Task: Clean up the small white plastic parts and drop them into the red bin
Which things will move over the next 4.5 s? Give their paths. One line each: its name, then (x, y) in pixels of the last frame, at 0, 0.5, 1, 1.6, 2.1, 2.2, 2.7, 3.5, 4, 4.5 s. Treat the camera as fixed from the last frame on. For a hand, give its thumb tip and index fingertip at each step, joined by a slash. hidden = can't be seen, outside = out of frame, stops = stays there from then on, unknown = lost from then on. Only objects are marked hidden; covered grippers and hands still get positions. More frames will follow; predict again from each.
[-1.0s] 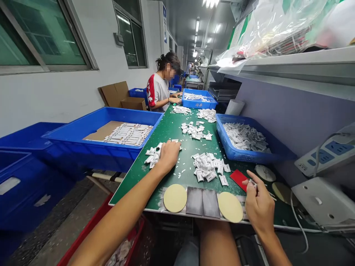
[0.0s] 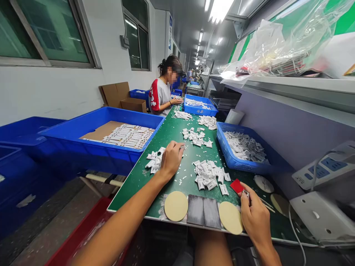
small white plastic part: (183, 147) (183, 149) (184, 151) (185, 152) (186, 151) (185, 151) (187, 153) (182, 180) (179, 203) (180, 202)
small white plastic part: (246, 194) (243, 192) (242, 192) (245, 194) (244, 193) (245, 194) (244, 193) (234, 211) (229, 211) (232, 216)
left hand: (183, 149)/(185, 145) (185, 150)/(187, 149) (185, 152)/(187, 150) (186, 152)/(188, 151) (186, 152)/(187, 150) (185, 152)/(187, 150) (187, 153)/(188, 151) (179, 191)/(185, 188) (178, 203)/(179, 205) (178, 201)/(178, 205)
right hand: (245, 195)/(242, 184) (243, 196)/(241, 183) (243, 196)/(240, 186) (245, 196)/(241, 190) (246, 197)/(241, 189) (246, 196)/(241, 188) (245, 196)/(240, 189) (237, 209)/(232, 204) (235, 213)/(230, 213) (236, 215)/(232, 219)

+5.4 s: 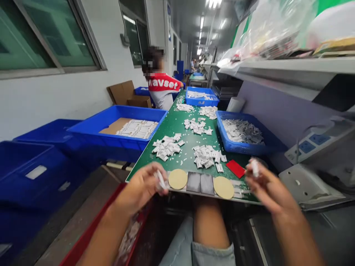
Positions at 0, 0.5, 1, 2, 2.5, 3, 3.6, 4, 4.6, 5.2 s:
small white plastic part: (161, 180) (175, 178) (178, 175) (195, 181) (195, 174) (199, 175) (166, 177) (166, 171) (178, 177) (181, 171)
small white plastic part: (225, 186) (225, 186) (222, 182) (205, 180) (214, 173) (205, 175) (237, 178) (236, 179) (225, 183) (230, 174)
left hand: (161, 175)/(164, 176) (175, 176)/(179, 174) (175, 178)/(177, 181) (195, 178)/(196, 181) (194, 176)/(198, 172) (195, 181)/(197, 181) (169, 181)/(167, 180) (164, 171)/(163, 166) (182, 176)/(179, 174) (184, 174)/(181, 170)

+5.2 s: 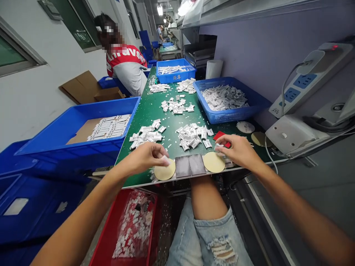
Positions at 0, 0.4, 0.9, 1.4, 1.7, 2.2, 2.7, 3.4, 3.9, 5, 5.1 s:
small white plastic part: (166, 160) (181, 152) (184, 144) hidden hidden hidden hidden hidden hidden hidden hidden
small white plastic part: (219, 148) (199, 150) (195, 141) hidden hidden hidden hidden hidden hidden hidden hidden
small white plastic part: hidden hidden hidden hidden hidden hidden (159, 138) (165, 167) (143, 168) (163, 170) (164, 165)
small white plastic part: hidden hidden hidden hidden hidden (201, 139) (215, 156) (216, 164) (226, 147) (217, 165) (217, 163)
left hand: (169, 163)/(166, 159) (185, 160)/(183, 156) (185, 147)/(183, 139) (169, 131)/(168, 128) (171, 128)/(169, 125) (166, 141)/(168, 135) (161, 138)/(160, 137) (165, 166)/(166, 168) (144, 169)/(143, 163) (161, 168)/(164, 168) (162, 168)/(165, 168)
right hand: (216, 152)/(215, 149) (197, 155)/(196, 152) (197, 142)/(195, 138) (195, 137)/(194, 127) (187, 140)/(182, 124) (201, 143)/(195, 143) (215, 157)/(215, 157) (218, 162)/(222, 162) (225, 152)/(222, 145) (224, 163)/(218, 166) (222, 161)/(219, 166)

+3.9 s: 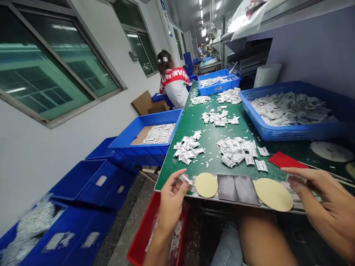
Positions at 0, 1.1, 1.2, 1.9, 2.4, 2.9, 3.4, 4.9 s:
small white plastic part: (185, 180) (203, 185) (204, 181) (205, 175) (204, 229) (204, 180) (206, 216) (197, 174)
small white plastic part: (294, 178) (274, 198) (275, 196) (265, 180) (285, 200) (267, 190) (289, 213) (270, 194)
left hand: (187, 181)/(184, 174) (200, 183)/(204, 184) (201, 183)/(204, 184) (203, 184)/(204, 187) (205, 219)/(205, 221) (204, 181)/(206, 177) (206, 207)/(207, 208) (204, 176)/(200, 172)
right hand: (292, 185)/(285, 173) (288, 199)/(277, 201) (285, 196)/(279, 202) (275, 190)/(276, 195) (289, 200)/(277, 191) (272, 192)/(263, 189) (286, 207)/(278, 203) (270, 188)/(267, 185)

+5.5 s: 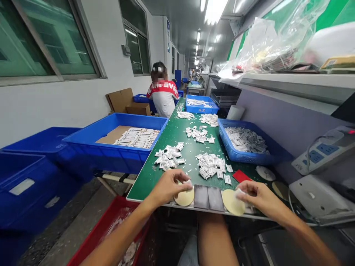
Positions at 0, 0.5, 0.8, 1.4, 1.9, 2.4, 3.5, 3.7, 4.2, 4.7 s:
small white plastic part: (187, 185) (185, 177) (202, 176) (188, 180) (201, 159) hidden hidden hidden hidden hidden
small white plastic part: (240, 194) (237, 192) (224, 177) (246, 188) (215, 165) hidden hidden hidden hidden hidden
small white plastic part: hidden hidden hidden hidden hidden hidden (180, 130) (173, 146) (184, 182) (184, 188)
left hand: (188, 179)/(186, 176) (189, 176)/(184, 171) (211, 182)/(204, 177) (197, 182)/(191, 176) (205, 163)/(201, 160) (189, 156)/(190, 153) (179, 130)/(180, 129) (175, 149)/(171, 137) (182, 185)/(183, 185) (187, 186)/(187, 186)
right hand: (237, 191)/(238, 191) (237, 189)/(237, 187) (217, 182)/(218, 179) (239, 186)/(240, 186) (216, 170)/(215, 168) (208, 167)/(205, 156) (235, 191)/(233, 190) (237, 193)/(235, 193) stops

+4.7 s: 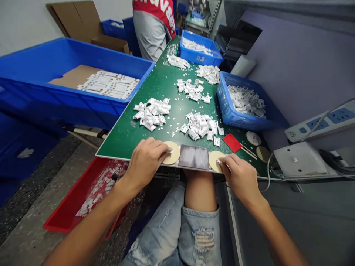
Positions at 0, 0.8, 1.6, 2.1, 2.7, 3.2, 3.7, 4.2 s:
small white plastic part: (169, 151) (168, 151) (174, 152) (174, 148) (146, 149) (153, 149) (162, 144) (170, 140)
small white plastic part: (220, 161) (221, 158) (220, 157) (219, 155) (238, 159) (246, 158) (231, 162) (228, 151)
left hand: (172, 148)/(172, 148) (169, 150)/(172, 150) (171, 156)/(171, 159) (176, 148)/(175, 147) (146, 154)/(145, 153) (149, 144)/(157, 138) unknown
right hand: (223, 157)/(221, 158) (222, 160)/(219, 153) (223, 162)/(220, 162) (221, 158)/(219, 155) (243, 164)/(241, 157) (243, 160)/(240, 155) (238, 159)/(232, 153) (224, 153)/(223, 150)

